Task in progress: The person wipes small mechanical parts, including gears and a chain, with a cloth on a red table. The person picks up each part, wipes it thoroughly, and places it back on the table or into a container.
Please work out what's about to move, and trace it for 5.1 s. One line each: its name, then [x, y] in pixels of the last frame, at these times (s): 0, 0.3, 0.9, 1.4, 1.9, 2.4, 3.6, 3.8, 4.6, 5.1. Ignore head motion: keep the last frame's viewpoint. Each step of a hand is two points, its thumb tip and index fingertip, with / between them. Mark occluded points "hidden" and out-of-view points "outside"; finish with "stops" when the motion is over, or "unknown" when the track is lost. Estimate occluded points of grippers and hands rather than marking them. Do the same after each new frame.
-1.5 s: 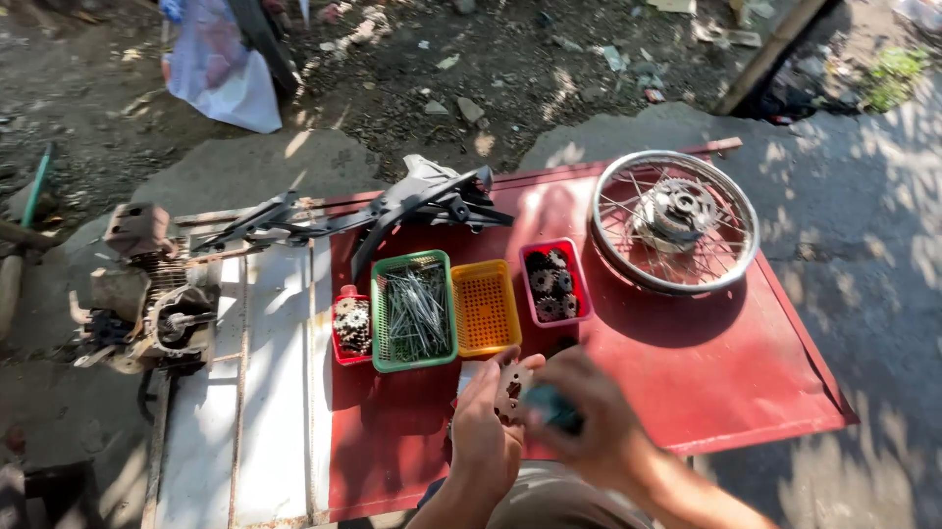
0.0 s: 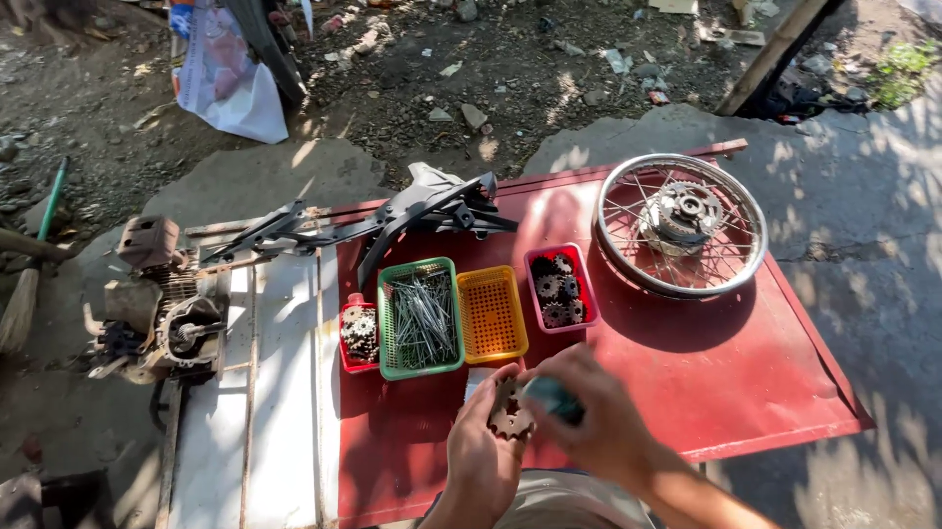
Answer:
small metal sprocket: [509, 410] [507, 413] [505, 408] [512, 413] [502, 417] [505, 416] [506, 407] [508, 409] [516, 420] [508, 434]
teal cloth: [552, 400] [557, 378] [536, 413] [552, 380] [525, 425] [536, 405] [549, 389] [536, 409] [566, 381] [561, 409]
left hand: [486, 385]/[514, 367] [482, 388]/[510, 371] [489, 381]/[525, 374] [486, 379]/[524, 373] [484, 377]/[522, 379] [470, 375]/[528, 377] [479, 401]/[530, 385] [489, 406]/[532, 386] [516, 426]/[521, 373] [532, 425]/[518, 376]
right hand: [530, 406]/[530, 378] [525, 385]/[540, 361] [515, 435]/[511, 388] [530, 388]/[537, 355] [512, 443]/[500, 403] [525, 423]/[518, 380] [533, 404]/[527, 370] [520, 425]/[515, 386] [554, 396]/[545, 363] [549, 440]/[536, 401]

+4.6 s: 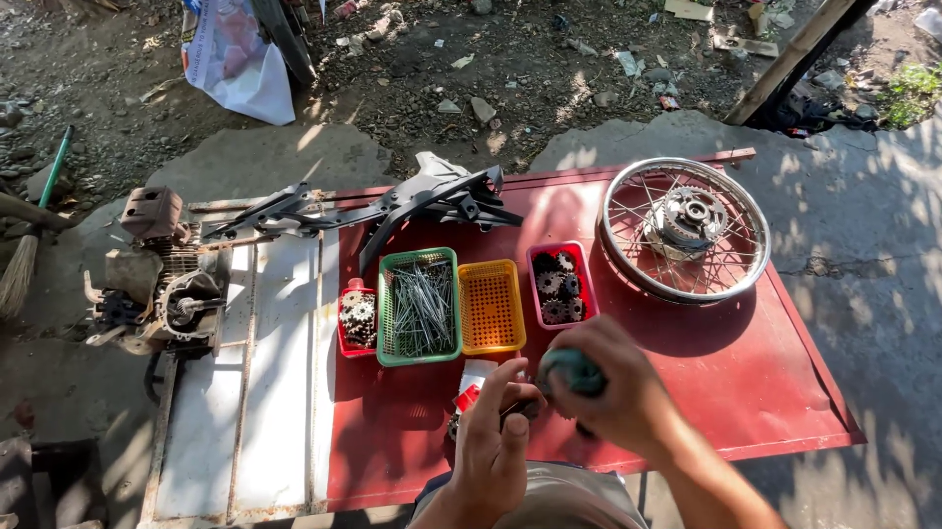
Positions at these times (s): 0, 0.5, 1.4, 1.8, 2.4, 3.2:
small metal sprocket: [520, 410] [510, 424] [506, 424] [497, 432] [485, 418] [495, 396]
teal cloth: [571, 373] [566, 401] [567, 389] [562, 417] [546, 409] [531, 377]
left hand: [520, 416]/[525, 363] [535, 416]/[522, 366] [533, 408]/[532, 381] [520, 410]/[528, 386] [503, 392]/[515, 378] [462, 368]/[506, 358]
right hand: [558, 388]/[551, 355] [552, 432]/[540, 392] [557, 408]/[545, 376] [539, 436]/[530, 402] [524, 427]/[523, 393] [514, 385]/[520, 351]

